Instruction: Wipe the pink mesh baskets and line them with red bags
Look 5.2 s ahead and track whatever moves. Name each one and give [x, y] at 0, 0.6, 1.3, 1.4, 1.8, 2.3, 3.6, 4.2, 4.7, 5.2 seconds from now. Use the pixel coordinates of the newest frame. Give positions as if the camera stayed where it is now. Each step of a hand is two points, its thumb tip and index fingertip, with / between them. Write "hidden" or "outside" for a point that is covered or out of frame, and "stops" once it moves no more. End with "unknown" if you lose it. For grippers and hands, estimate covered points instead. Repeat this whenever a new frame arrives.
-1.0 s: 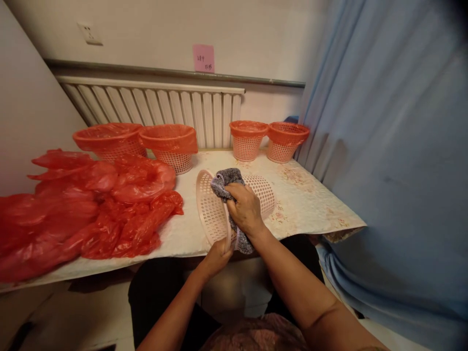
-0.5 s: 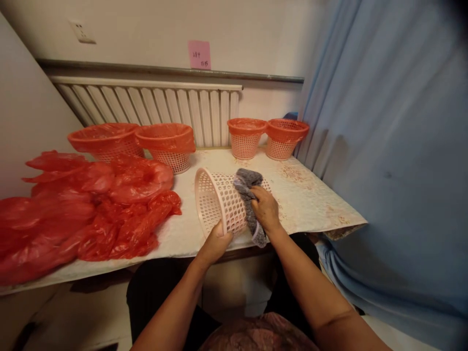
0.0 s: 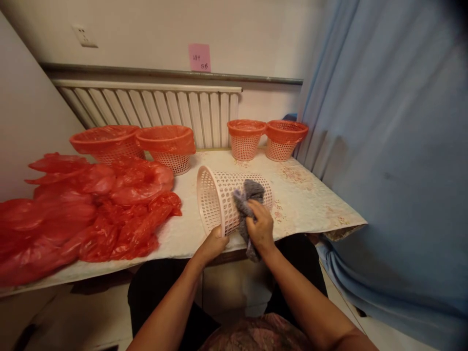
gray cleaning cloth: [249, 209] [230, 206] [275, 202] [273, 210] [229, 213] [230, 205] [229, 206] [267, 201] [240, 214] [229, 209]
left hand: [230, 238]/[240, 228] [233, 246]/[237, 243] [228, 238]/[238, 221] [228, 238]/[239, 222] [230, 240]/[238, 239] [232, 238]/[236, 231] [230, 246]/[237, 241] [228, 239]/[239, 223] [228, 241]/[238, 234] [232, 245]/[236, 240]
right hand: [253, 217]/[246, 205] [232, 212]/[221, 198] [276, 202]/[271, 194] [276, 207]/[272, 197] [233, 227]/[223, 210] [233, 215]/[221, 200] [233, 215]/[223, 200] [269, 203]/[264, 192] [243, 225]/[236, 209] [233, 220]/[224, 205]

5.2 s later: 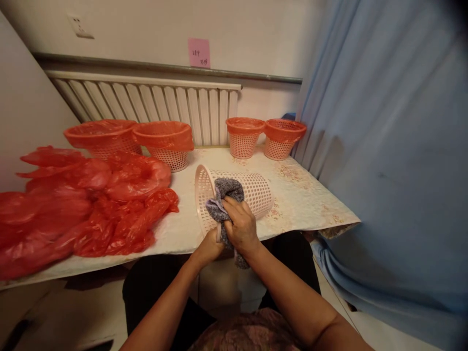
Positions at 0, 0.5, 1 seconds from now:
gray cleaning cloth: [226, 205] [270, 203] [240, 208]
left hand: [228, 241]/[232, 236] [226, 237]/[237, 221] [227, 242]/[237, 232]
right hand: [230, 216]/[220, 201] [270, 205]/[266, 194] [244, 218]/[237, 201]

